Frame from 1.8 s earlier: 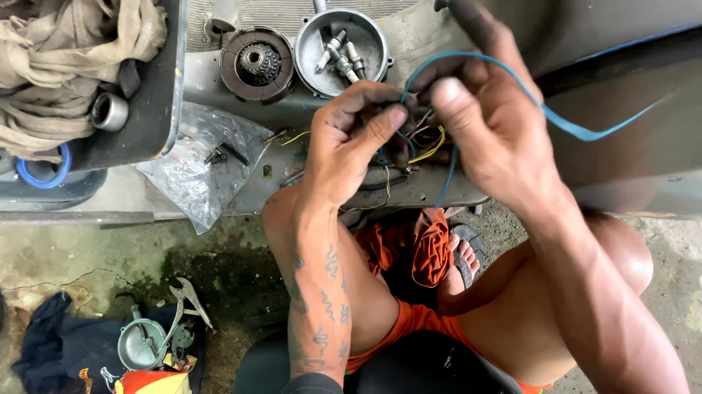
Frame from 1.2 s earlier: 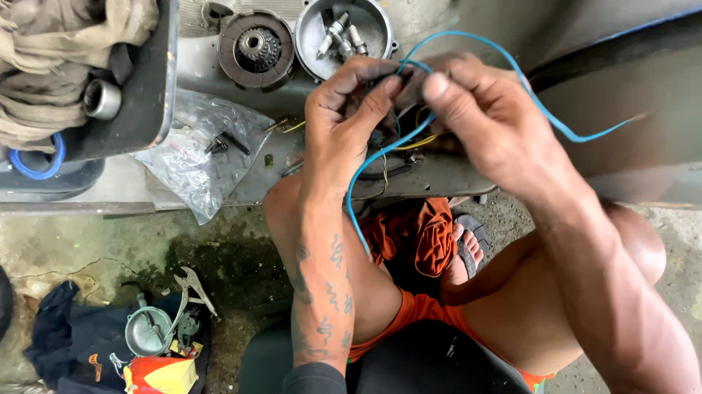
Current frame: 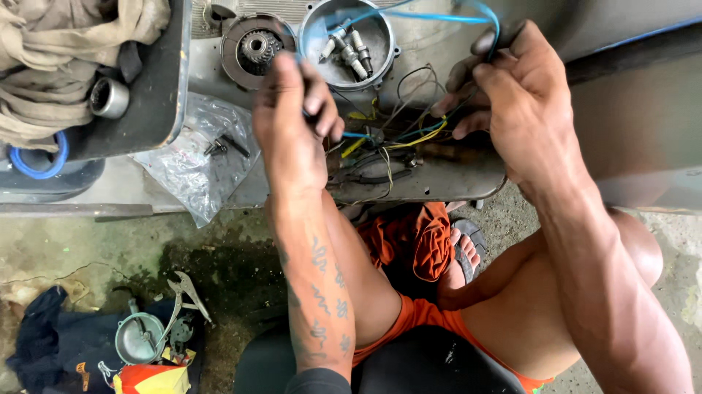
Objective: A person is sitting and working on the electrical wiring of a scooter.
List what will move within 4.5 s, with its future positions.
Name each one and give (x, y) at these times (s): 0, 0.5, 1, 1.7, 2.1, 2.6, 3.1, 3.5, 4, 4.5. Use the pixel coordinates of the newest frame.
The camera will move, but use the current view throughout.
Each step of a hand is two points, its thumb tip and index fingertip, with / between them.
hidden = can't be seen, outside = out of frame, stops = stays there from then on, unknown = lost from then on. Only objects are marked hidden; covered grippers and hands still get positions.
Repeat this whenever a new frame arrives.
wiring harness with long blue wires: (378, 138) (378, 143) (430, 105) (387, 137) (398, 144) (385, 142) (403, 130) (421, 96) (376, 142) (367, 169)
left hand: (286, 67)/(317, 83) (334, 80)/(356, 85) (404, 79)/(423, 93) (242, 77)/(264, 50) (314, 79)/(330, 46) (295, 72)/(247, 22) (404, 86)/(403, 28) (409, 86)/(422, 69) (210, 86)/(246, 80) (197, 118)/(240, 114)
right hand: (480, 75)/(477, 55) (453, 71)/(439, 46) (391, 143)/(388, 66) (531, 44)/(521, 75) (486, 92)/(463, 98) (464, 70)/(453, 84) (410, 102)/(404, 82) (440, 80)/(419, 97) (525, 36)/(529, 65) (487, 48)/(477, 70)

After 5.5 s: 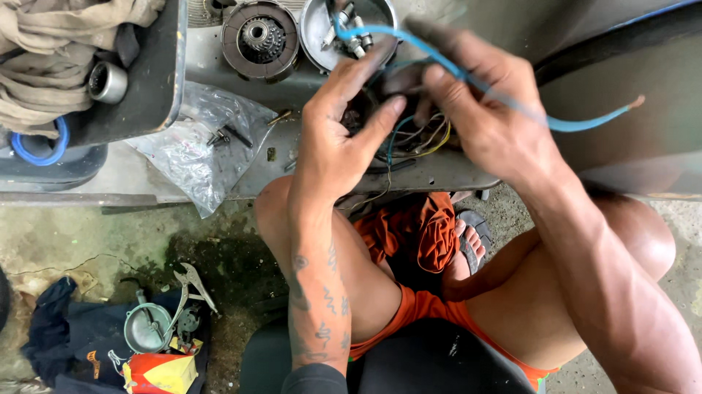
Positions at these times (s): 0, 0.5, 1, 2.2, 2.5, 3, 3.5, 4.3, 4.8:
wiring harness with long blue wires: (397, 131) (372, 119) (380, 126) (420, 120) (382, 119) (386, 129) (430, 101) (422, 86) (407, 105)
left hand: (395, 100)/(383, 45) (220, 70)/(261, 100) (242, 73)/(275, 97) (418, 89)/(425, 65) (262, 70)/(279, 59) (208, 85)/(231, 75) (422, 84)/(428, 66) (435, 94)/(402, 20) (196, 84)/(235, 85)
right hand: (428, 68)/(407, 31) outside/(508, 33) (535, 37)/(550, 70) (437, 68)/(414, 44) (522, 8)/(519, 44) (539, 27)/(517, 52) (416, 122)/(403, 34) (463, 42)/(459, 71) outside/(573, 44)

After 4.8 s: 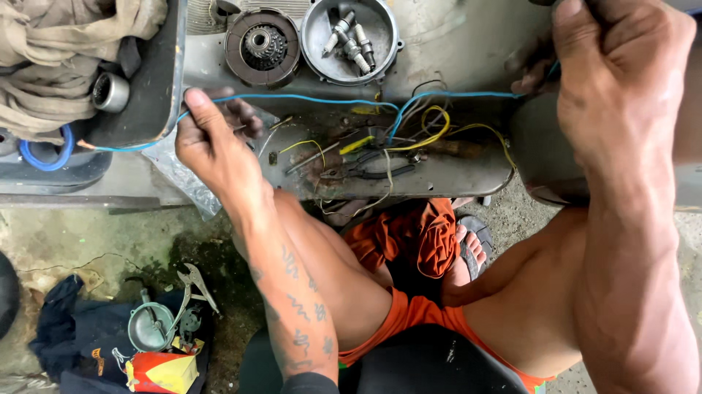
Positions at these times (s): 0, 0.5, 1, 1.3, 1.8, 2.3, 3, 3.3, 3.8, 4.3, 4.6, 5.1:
wiring harness with long blue wires: (397, 116) (433, 148) (425, 80) (457, 80) (396, 68) (417, 121) (430, 80) (429, 92) (418, 111) (448, 155) (416, 99) (431, 101)
left hand: (194, 96)/(232, 96) (379, 105)/(398, 103) (434, 88)/(437, 56) (431, 82)/(426, 40) (214, 85)/(196, 64) (344, 105)/(347, 105) (388, 92)/(395, 88) (419, 86)/(435, 69) (248, 70)/(271, 85) (459, 97)/(479, 80) (413, 75)/(414, 49) (326, 78)/(334, 53)
right hand: outside/(559, 58) (479, 63)/(469, 53) (424, 111)/(416, 89) (444, 74)/(433, 63) outside/(566, 41) outside/(506, 37) (434, 76)/(423, 88) (429, 90)/(431, 111) outside/(509, 12) (456, 105)/(432, 87) (406, 119)/(413, 91) (505, 28)/(466, 32)

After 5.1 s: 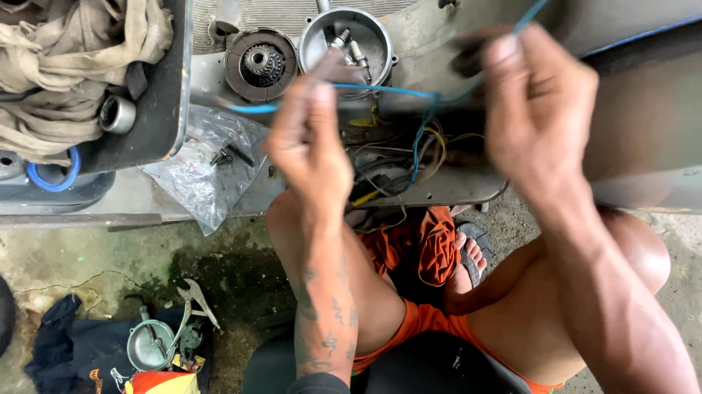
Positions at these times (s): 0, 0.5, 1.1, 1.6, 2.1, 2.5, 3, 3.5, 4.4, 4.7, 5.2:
wiring harness with long blue wires: (428, 113) (434, 123) (407, 128) (445, 124) (421, 92) (427, 113) (431, 151) (464, 125) (467, 118) (439, 90) (434, 107)
left hand: (326, 93)/(334, 69) (323, 101)/(328, 88) (387, 81)/(401, 61) (381, 102)/(393, 88) (343, 82)/(358, 70) (293, 91)/(307, 77) (433, 96)/(437, 69) (451, 103)/(452, 81) (410, 84)/(418, 51) (403, 89)/(406, 50) (402, 94)/(404, 58)
right hand: (496, 44)/(459, 48) (510, 23)/(539, 54) (409, 153)/(401, 125) (473, 66)/(446, 72) (501, 39)/(470, 67) (512, 29)/(505, 47) (425, 109)/(429, 108) (478, 77)/(460, 45) (503, 73)/(475, 30) (436, 107)/(427, 50) (417, 114)/(425, 114)

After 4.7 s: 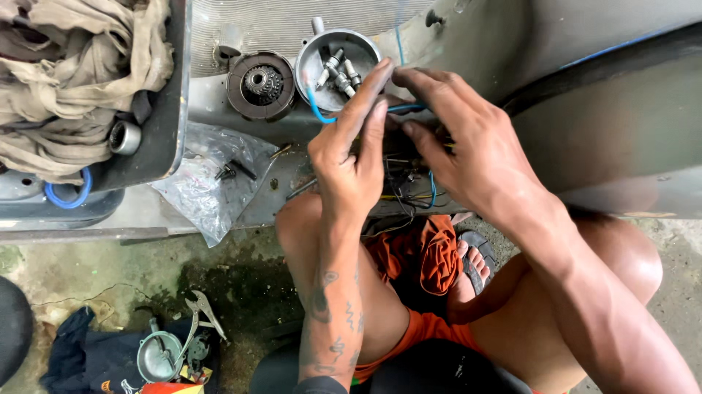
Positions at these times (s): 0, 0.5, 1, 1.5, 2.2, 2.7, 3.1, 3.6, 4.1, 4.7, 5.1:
wiring harness with long blue wires: (415, 109) (410, 125) (408, 123) (396, 136) (432, 145) (387, 116) (390, 134) (370, 149) (397, 104) (375, 134) (373, 135)
left hand: (381, 109)/(381, 75) (378, 116)/(376, 84) (331, 117)/(350, 86) (364, 133)/(387, 127) (424, 133)/(432, 81) (395, 127)/(392, 96) (372, 108)/(383, 80) (320, 111)/(305, 74) (344, 134)/(345, 109) (303, 137)/(286, 81) (299, 119)/(287, 124)
right hand: (413, 125)/(401, 74) (396, 132)/(406, 131) (402, 133)/(392, 130) (395, 139)/(416, 174) (443, 86)/(480, 144) (394, 136)/(437, 170) (388, 147)/(422, 172) (369, 160)/(408, 177) (409, 116)/(433, 156) (391, 135)/(426, 166) (389, 139)/(426, 165)

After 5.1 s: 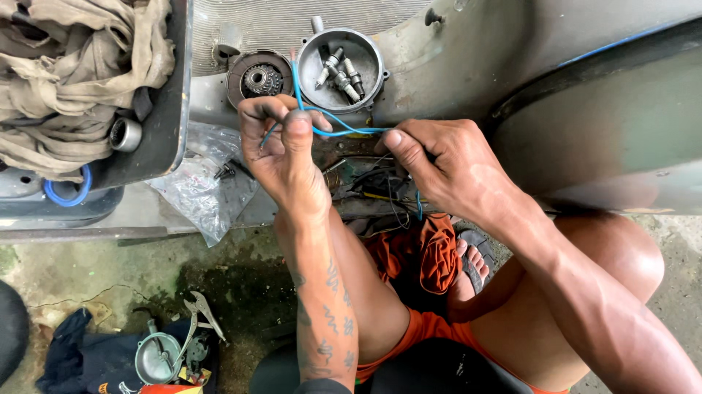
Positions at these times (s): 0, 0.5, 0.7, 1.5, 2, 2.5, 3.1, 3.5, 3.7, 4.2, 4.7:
wiring harness with long blue wires: (373, 131) (384, 108) (400, 94) (398, 104) (368, 136) (378, 118) (450, 130) (422, 140) (422, 140) (440, 151) (441, 155)
left hand: (299, 115)/(287, 120) (308, 118)/(322, 97) (318, 162)/(334, 103) (386, 143)/(375, 102) (281, 109)/(278, 124) (296, 106)/(270, 77) (420, 152)/(368, 74) (378, 142)/(386, 137) (336, 125)/(350, 136) (445, 179)/(445, 159) (432, 171)/(426, 179)
right hand: (389, 135)/(425, 162) (405, 118)/(414, 149) (417, 106)/(408, 140) (411, 106)/(418, 155) (391, 133)/(389, 166) (411, 124)/(394, 132) (479, 85)/(433, 98) (491, 67)/(455, 85) (512, 45)/(497, 110) (492, 70)/(452, 88) (505, 66)/(462, 115)

